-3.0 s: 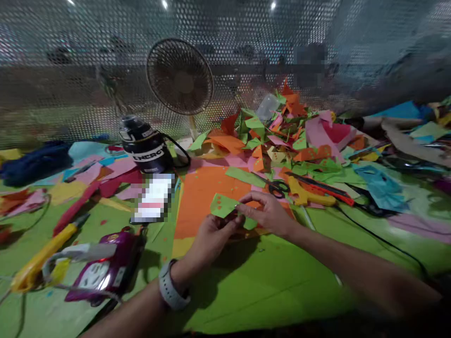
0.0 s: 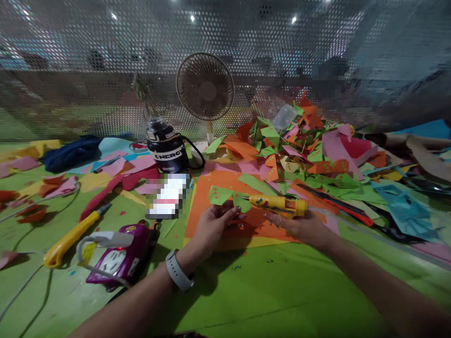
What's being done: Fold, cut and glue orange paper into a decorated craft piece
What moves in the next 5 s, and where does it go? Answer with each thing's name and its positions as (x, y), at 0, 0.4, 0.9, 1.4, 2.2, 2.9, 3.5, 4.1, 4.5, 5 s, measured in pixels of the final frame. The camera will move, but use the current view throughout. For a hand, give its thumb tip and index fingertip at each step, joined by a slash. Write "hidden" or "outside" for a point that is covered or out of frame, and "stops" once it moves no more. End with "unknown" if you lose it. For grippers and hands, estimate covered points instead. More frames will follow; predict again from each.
green paper cutout with orange dots: (229, 197) (231, 199) (231, 199) (232, 200) (232, 200) (231, 200) (213, 190) (202, 188) (203, 188) (220, 193)
yellow hot glue gun: (279, 204) (275, 208) (276, 208) (276, 208) (276, 208) (296, 204) (312, 202) (316, 205) stops
left hand: (244, 207)/(237, 208) (245, 208)/(242, 210) (245, 209)/(242, 213) (246, 210)/(243, 214) (247, 211)/(243, 217) (243, 214)/(243, 215) (226, 196)/(219, 195) (215, 193)/(209, 195) (214, 194)/(209, 194) (232, 201)/(227, 199)

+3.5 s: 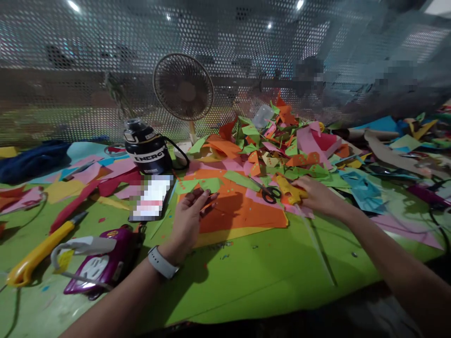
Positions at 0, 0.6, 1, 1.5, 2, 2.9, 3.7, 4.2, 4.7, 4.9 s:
green paper cutout with orange dots: (198, 187) (188, 187) (188, 187) (205, 190) (218, 198) (219, 199) (221, 200) (225, 204) stops
left hand: (211, 192)/(205, 192) (201, 191)/(195, 192) (200, 192)/(195, 192) (218, 196)/(213, 195) (234, 207)/(230, 206) (234, 209)/(233, 208) (236, 211)/(236, 217) (240, 212)/(238, 215) (238, 212)/(236, 218) (238, 211)/(236, 217)
right hand: (296, 199)/(288, 192) (266, 210)/(259, 193) (233, 228)/(234, 202) (254, 180)/(236, 189) unknown

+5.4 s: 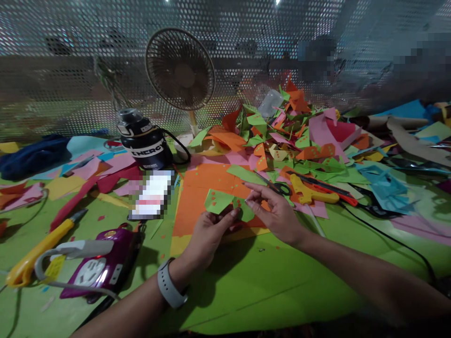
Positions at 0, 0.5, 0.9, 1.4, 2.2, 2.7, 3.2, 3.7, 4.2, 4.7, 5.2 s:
yellow hot glue gun: (307, 192) (307, 192) (307, 192) (307, 192) (307, 192) (307, 192) (307, 192) (307, 192) (307, 192) (302, 191) (327, 169)
left hand: (244, 213)/(241, 215) (244, 213)/(241, 214) (243, 213)/(241, 213) (242, 211)/(240, 208) (243, 213)/(240, 209) (242, 211)/(240, 211) (246, 216)/(243, 220) (250, 221)/(247, 217) (244, 213)/(235, 210) (241, 213)/(236, 212) (240, 209)/(233, 206)
right hand: (250, 203)/(243, 185) (250, 203)/(243, 186) (249, 204)/(243, 186) (247, 206)/(240, 188) (247, 206)/(241, 186) (247, 207)/(241, 187) (248, 201)/(244, 183) (241, 205)/(240, 184) (356, 135)/(338, 166) (318, 204)/(304, 190) (312, 180)/(309, 180)

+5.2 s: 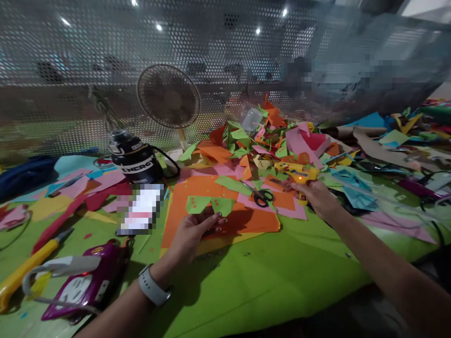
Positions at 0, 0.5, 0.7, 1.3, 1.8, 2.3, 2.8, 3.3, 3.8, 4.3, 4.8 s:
green paper cutout with orange dots: (210, 205) (208, 201) (208, 202) (210, 203) (210, 203) (210, 204) (209, 203) (209, 204) (200, 198) (189, 195) (181, 192)
yellow hot glue gun: (298, 174) (253, 200) (252, 203) (250, 205) (248, 205) (248, 205) (247, 205) (247, 205) (253, 212) (286, 198) hidden
left hand: (224, 215)/(219, 213) (219, 211)/(215, 210) (220, 212)/(216, 211) (221, 213)/(218, 212) (222, 213)/(219, 213) (221, 214)/(219, 214) (223, 214)/(220, 216) (222, 215)/(221, 218) (214, 208)/(211, 208) (200, 200)/(195, 199) (193, 197)/(188, 197)
right hand: (288, 185)/(286, 184) (243, 214)/(242, 216) (242, 214)/(235, 215) (241, 216)/(241, 221) (238, 214)/(238, 218) unknown

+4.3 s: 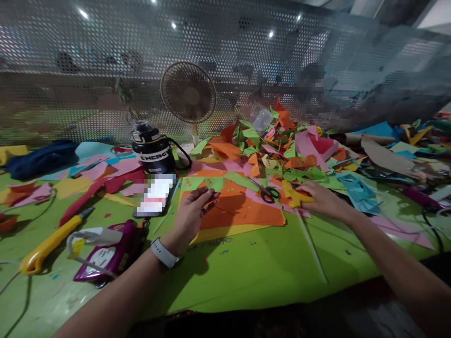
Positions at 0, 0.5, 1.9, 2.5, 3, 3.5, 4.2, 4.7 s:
green paper cutout with orange dots: (203, 185) (196, 182) (189, 182) (184, 182) (193, 184) (216, 193) stops
left hand: (213, 190)/(208, 189) (206, 187)/(202, 186) (203, 185)/(197, 187) (196, 185)/(191, 187) (204, 189)/(201, 188) (227, 201)/(225, 200) (230, 201)/(226, 200) (231, 201)/(229, 200)
right hand: (299, 203)/(293, 195) (270, 210)/(263, 191) (254, 201)/(250, 183) (228, 214)/(228, 194) (237, 194)/(233, 185) (239, 195)/(230, 187) (229, 213)/(225, 192) (228, 216)/(226, 193)

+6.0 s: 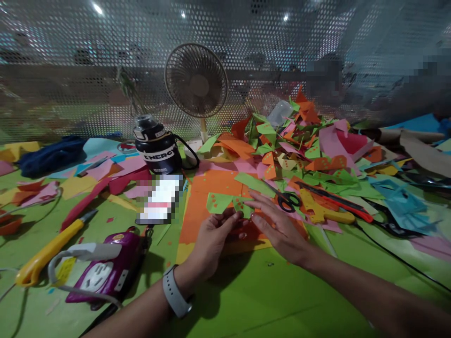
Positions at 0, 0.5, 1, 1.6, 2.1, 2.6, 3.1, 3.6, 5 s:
left hand: (245, 214)/(239, 212) (246, 214)/(239, 212) (248, 218)/(240, 214) (249, 217)/(243, 216) (249, 217)/(242, 217) (249, 218)/(244, 217) (247, 215)/(241, 216) (247, 216)/(239, 215) (251, 222)/(240, 219)
right hand: (251, 217)/(241, 202) (250, 219)/(241, 206) (254, 216)/(246, 206) (255, 218)/(247, 207) (253, 221)/(245, 208) (253, 221)/(244, 211) (253, 222)/(243, 211) (254, 222)/(241, 212) (283, 182)/(281, 192)

